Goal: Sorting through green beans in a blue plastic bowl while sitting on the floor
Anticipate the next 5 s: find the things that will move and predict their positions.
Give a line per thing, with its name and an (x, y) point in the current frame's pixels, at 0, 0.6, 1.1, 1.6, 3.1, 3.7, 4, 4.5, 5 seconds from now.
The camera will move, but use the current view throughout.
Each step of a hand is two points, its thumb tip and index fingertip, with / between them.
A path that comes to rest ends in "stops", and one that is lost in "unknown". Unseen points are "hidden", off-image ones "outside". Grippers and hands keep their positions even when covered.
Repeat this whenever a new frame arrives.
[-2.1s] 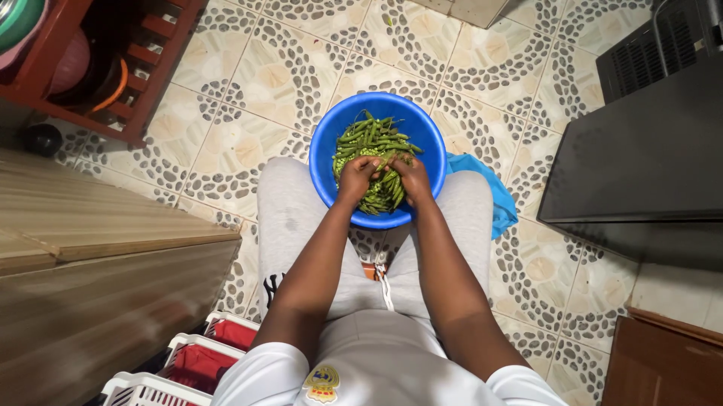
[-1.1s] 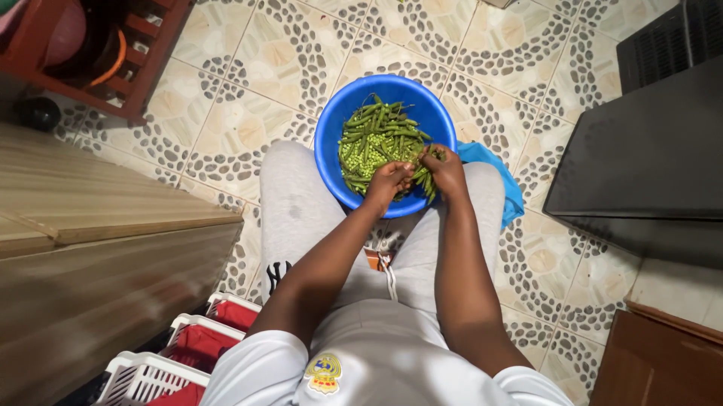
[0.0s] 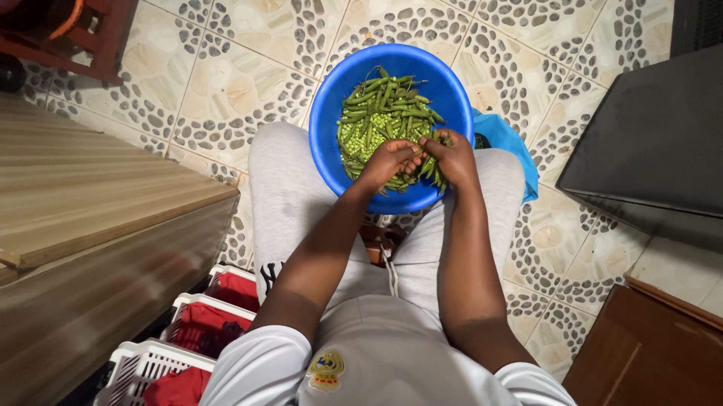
handful of green pea pods: (435, 161) (425, 160) (428, 158) (430, 156) (528, 222) stops
left hand: (416, 149)/(420, 152) (404, 137)/(409, 142) (400, 141)/(408, 135) (387, 136)/(395, 132) (380, 121)/(379, 110) (375, 120)/(379, 113) (378, 121)/(379, 115) stops
right hand: (421, 140)/(426, 143) (418, 131)/(420, 130) (420, 132)/(425, 131) (420, 133)/(429, 133) (541, 201)/(541, 207) stops

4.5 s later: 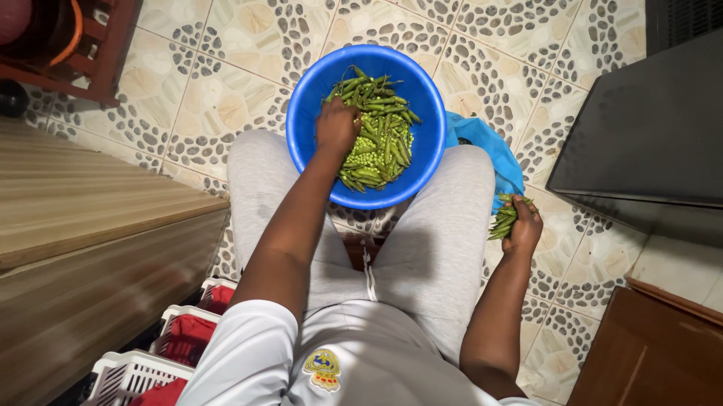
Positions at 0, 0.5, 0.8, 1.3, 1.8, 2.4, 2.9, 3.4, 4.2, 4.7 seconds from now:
left hand: (359, 122)/(356, 118) (358, 120)/(356, 116) (362, 122)/(358, 119) (365, 121)/(361, 120) (363, 115)/(363, 109) (360, 111)/(359, 108) (418, 139)/(419, 129) (346, 116)/(346, 104) (351, 125)/(335, 108) (346, 133)/(347, 119)
right hand: (517, 195)/(518, 203) (520, 196)/(520, 202) (517, 195)/(516, 201) (517, 195)/(516, 200) (521, 186)/(524, 189) (518, 137)/(537, 128) (441, 120)/(420, 109) (583, 160)/(531, 126) (527, 172)/(535, 154) (344, 86)/(366, 80)

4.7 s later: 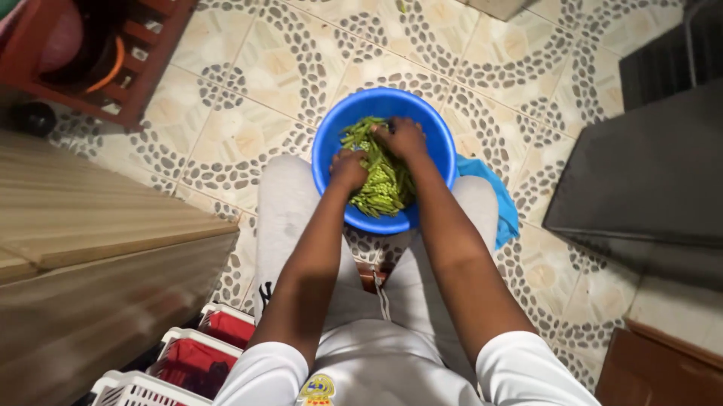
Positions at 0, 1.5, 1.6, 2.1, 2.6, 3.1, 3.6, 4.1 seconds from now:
left hand: (366, 169)/(367, 156) (374, 167)/(372, 161) (385, 177)/(383, 167) (389, 176)/(386, 169) (392, 181)/(391, 174) (392, 181)/(391, 174) (382, 177)/(380, 172) (383, 176)/(385, 176)
right hand: (370, 127)/(387, 124) (412, 184)/(410, 175) (397, 192)/(403, 175) (387, 191)/(383, 186) (376, 195)/(379, 197) (386, 192)/(383, 201) (390, 193)/(386, 189) (394, 182)/(393, 179)

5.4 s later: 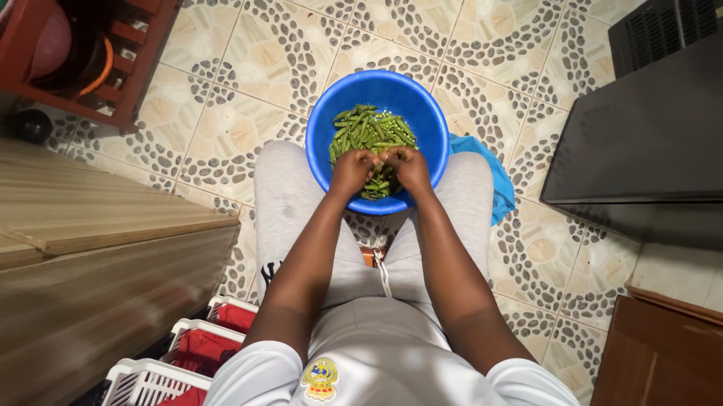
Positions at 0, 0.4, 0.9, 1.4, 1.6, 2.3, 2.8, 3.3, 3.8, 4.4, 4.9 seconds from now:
small bunch of split pea pods: (392, 159) (402, 157) (392, 159) (394, 158) (393, 159) (389, 159) (387, 151) (388, 153) (381, 158) (388, 156) (406, 152)
left hand: (376, 162)/(379, 162) (366, 163)/(355, 149) (376, 167)/(376, 163) (381, 166)/(380, 171) (381, 167)/(381, 173) (381, 155)/(386, 162) (376, 145)/(371, 142) (371, 145)/(364, 138) (376, 141)/(368, 152) (358, 128)/(363, 159) (383, 165)/(371, 169)
right hand: (380, 155)/(383, 153) (391, 143)/(387, 149) (383, 158)/(382, 152) (387, 160)/(388, 162) (387, 160)/(391, 164) (390, 147)/(389, 159) (378, 151)/(383, 153) (378, 155)/(377, 147) (380, 159)/(374, 152) (376, 151)/(377, 152) (390, 141)/(394, 149)

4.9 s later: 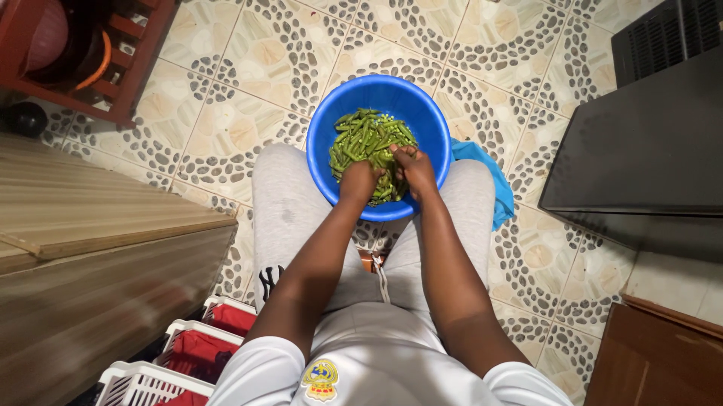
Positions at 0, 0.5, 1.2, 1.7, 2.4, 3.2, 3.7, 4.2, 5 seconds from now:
small bunch of split pea pods: (407, 159) (408, 156) (399, 156) (399, 157) (398, 166) (402, 157) (398, 161) (391, 162) (398, 156)
left hand: (383, 171)/(371, 174) (379, 153)/(372, 146) (380, 153)/(383, 150) (387, 153)/(388, 152) (380, 153)/(376, 150) (386, 159)/(389, 155) (385, 168)/(385, 168) (376, 158)/(375, 157) (385, 157)/(384, 148)

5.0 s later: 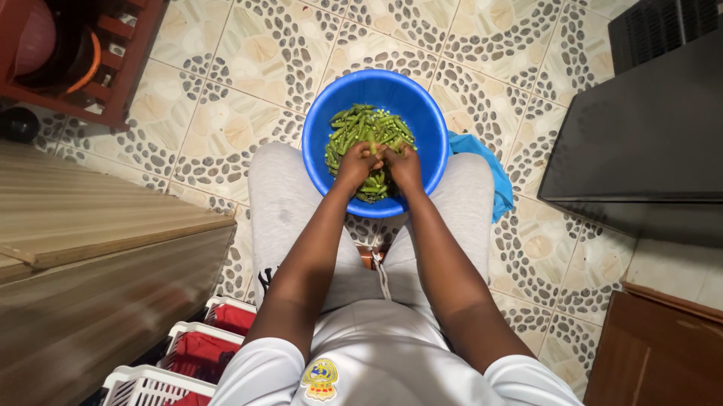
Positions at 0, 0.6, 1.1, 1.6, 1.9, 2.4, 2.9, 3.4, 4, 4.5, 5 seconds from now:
small bunch of split pea pods: (394, 151) (407, 145) (405, 151) (399, 151) (396, 151) (394, 151) (415, 148) (405, 160) (393, 151) (393, 152) (399, 149)
left hand: (381, 152)/(381, 143) (375, 160)/(387, 149) (383, 153)/(375, 151) (383, 157)/(380, 151) (381, 160)/(379, 157) (375, 150)/(377, 148) (377, 162)/(376, 154) (381, 175)/(383, 175) (381, 157)/(384, 153) (378, 156)/(376, 153) (379, 148)/(377, 147)
right hand: (381, 147)/(386, 151) (406, 136)/(400, 129) (396, 141)/(396, 148) (384, 152)/(389, 150) (390, 152)/(394, 152) (384, 153)/(384, 154) (410, 142)/(415, 141) (399, 133)/(402, 141) (381, 154)/(392, 153) (384, 153)/(384, 155) (389, 147)/(389, 148)

